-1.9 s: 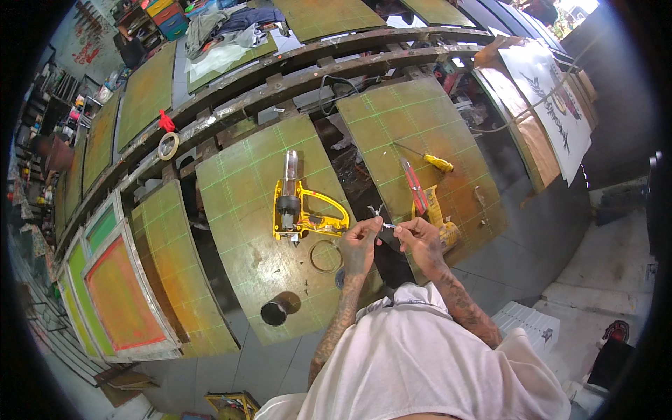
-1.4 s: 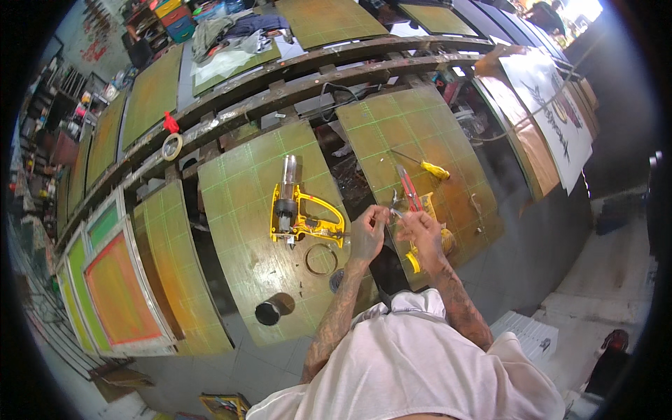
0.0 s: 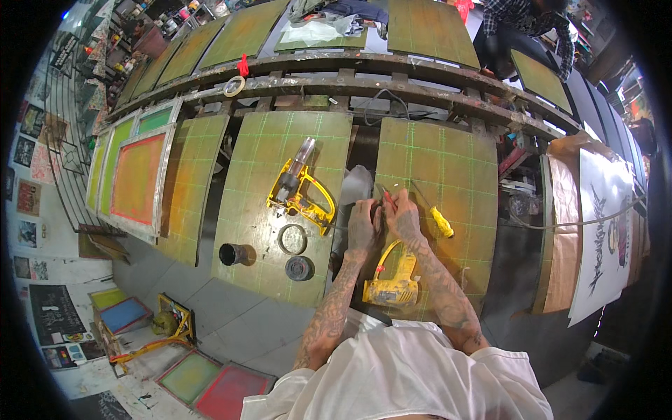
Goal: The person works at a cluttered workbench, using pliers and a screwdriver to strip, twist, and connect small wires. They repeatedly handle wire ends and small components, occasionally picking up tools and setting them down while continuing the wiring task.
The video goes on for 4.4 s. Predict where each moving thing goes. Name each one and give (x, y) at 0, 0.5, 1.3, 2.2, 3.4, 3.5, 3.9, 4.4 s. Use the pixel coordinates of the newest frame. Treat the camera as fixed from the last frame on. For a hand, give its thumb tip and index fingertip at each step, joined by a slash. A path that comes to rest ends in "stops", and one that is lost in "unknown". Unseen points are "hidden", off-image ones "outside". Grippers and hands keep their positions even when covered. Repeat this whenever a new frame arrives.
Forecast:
red utility knife: (388, 201) (410, 192) (404, 206) (412, 214) stops
dark heat gun cord with stripped wire ends: (376, 206) (376, 202) (379, 209) (376, 217) (361, 220) stops
left hand: (380, 208)/(374, 199) (376, 205)/(371, 203) (384, 210)/(383, 214) (382, 222)/(380, 228) (364, 225)/(364, 237) (362, 225)/(363, 236) (362, 226)/(365, 238) (358, 230)/(349, 240)
right hand: (387, 202)/(395, 199) (402, 207)/(407, 198) (391, 214)/(392, 211) (386, 228)/(389, 224) (370, 235)/(370, 229) (369, 232)/(369, 226) (367, 222)/(369, 220) (375, 209)/(369, 216)

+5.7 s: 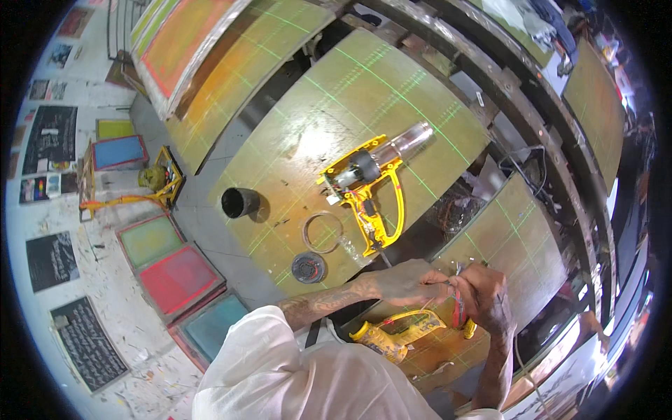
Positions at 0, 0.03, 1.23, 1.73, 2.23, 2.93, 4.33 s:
red utility knife: (459, 308) (459, 308) (459, 308) (459, 308) (459, 308) (463, 274) (423, 298)
dark heat gun cord with stripped wire ends: (450, 281) (448, 286) (441, 258) (422, 270) (424, 274) (429, 232) (446, 232)
left hand: (451, 293)/(438, 301) (449, 299)/(437, 304) (445, 270)/(445, 262) (424, 276)/(426, 273) (422, 275)/(420, 274) (438, 240)/(432, 237) (449, 234)/(436, 227)
right hand: (455, 281)/(460, 281) (455, 286)/(460, 287) (380, 345)/(390, 335) (420, 291)/(427, 285) (431, 289)/(426, 289) (460, 265)/(471, 266) (449, 249)/(450, 255)

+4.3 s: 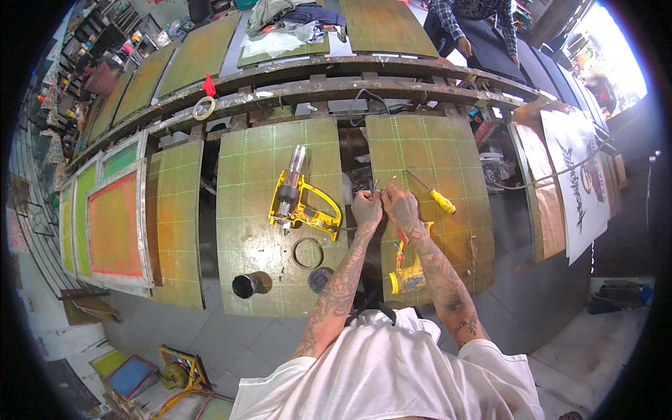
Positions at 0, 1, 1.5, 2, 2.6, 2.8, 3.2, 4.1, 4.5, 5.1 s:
red utility knife: (400, 227) (397, 228) (397, 227) (397, 226) (394, 221) (394, 221) (394, 221) (404, 226) (418, 231) (406, 207)
dark heat gun cord with stripped wire ends: (376, 191) (379, 193) (382, 193) (380, 194) (365, 198) (364, 202) (364, 205) (378, 208) stops
left hand: (378, 189)/(369, 196) (383, 190)/(375, 197) (382, 191)/(380, 199) (379, 196)/(376, 202) (366, 201)/(369, 212) (366, 200)/(369, 211) (366, 205)/(370, 212) (375, 203)/(377, 217) (376, 205)/(376, 222) (381, 214)/(371, 217)
right hand: (384, 193)/(389, 196) (388, 193)/(394, 194) (386, 193)/(394, 194) (388, 191)/(395, 193) (399, 187)/(399, 182) (383, 194)/(375, 196) (408, 187)/(409, 188) (394, 202)/(392, 208) (390, 203)/(389, 206) (386, 207)/(388, 205)

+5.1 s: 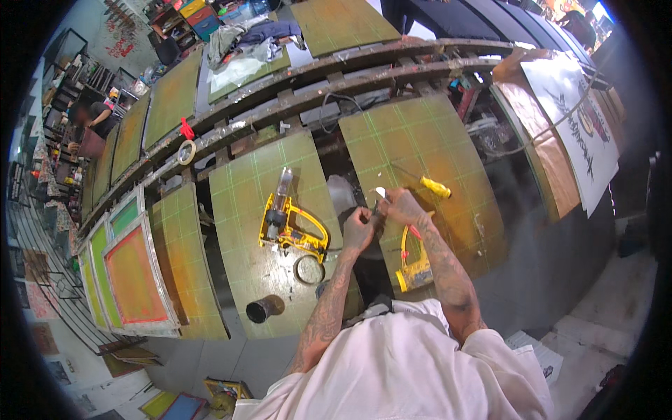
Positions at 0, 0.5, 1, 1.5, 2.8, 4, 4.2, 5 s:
red utility knife: (395, 206) (406, 228) (391, 244) (387, 246) (394, 251) stops

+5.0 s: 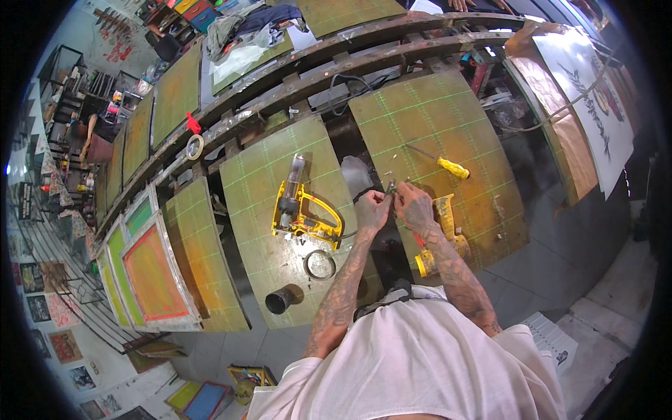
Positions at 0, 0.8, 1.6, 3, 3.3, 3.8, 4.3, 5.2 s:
red utility knife: (416, 235) (420, 230) (410, 236) hidden hidden (412, 231) (425, 220) (425, 220)
dark heat gun cord with stripped wire ends: (388, 193) (381, 199) (380, 198) (383, 196) (385, 194) (364, 202) (371, 200) (394, 257)
left hand: (389, 196)/(383, 200) (383, 195)/(382, 203) (384, 195)/(384, 202) (381, 192)/(382, 197) (383, 193)/(385, 198) (364, 201)/(366, 209) (373, 200)/(376, 208) (396, 259)/(396, 257)
right hand: (397, 195)/(401, 192) (402, 195)/(408, 195) (393, 198)/(399, 195) (392, 196)/(397, 194) (392, 193)/(396, 193) (397, 187)/(402, 186) (399, 194)/(403, 178) (403, 258)/(400, 265)

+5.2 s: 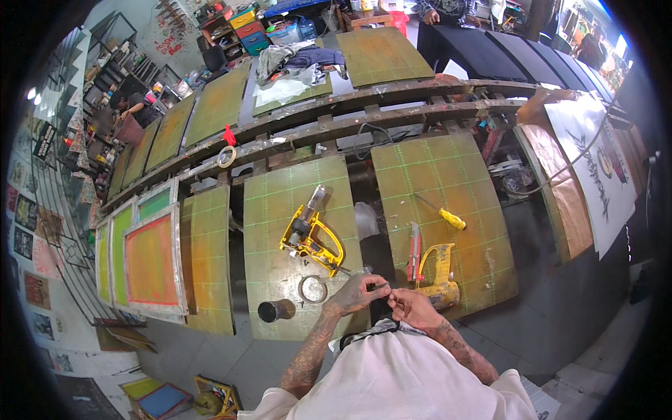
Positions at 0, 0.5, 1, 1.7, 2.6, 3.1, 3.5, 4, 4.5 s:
dark heat gun cord with stripped wire ends: (386, 290) (385, 288) (387, 264) (381, 261) (390, 264) (391, 261) (392, 260) (372, 259) (369, 262)
long light grey power cable: (563, 170) (563, 170) (563, 170) (563, 170) (563, 170) (563, 170) (563, 170) (562, 166) (534, 182)
left hand: (388, 291)/(388, 290) (383, 287)/(381, 290) (383, 252)/(383, 255) (379, 250)/(383, 255) (390, 265)/(390, 267) (388, 261)/(390, 266) (385, 257)/(382, 268) (392, 258)/(381, 237) (442, 212)/(451, 219)
right hand: (394, 291)/(390, 298) (386, 297)/(391, 295) (398, 275)/(404, 267) (391, 273)/(394, 268) (402, 265)/(405, 258) (400, 250)/(402, 251) (406, 243)/(404, 241) (547, 167)/(557, 171) (546, 179)/(536, 184)

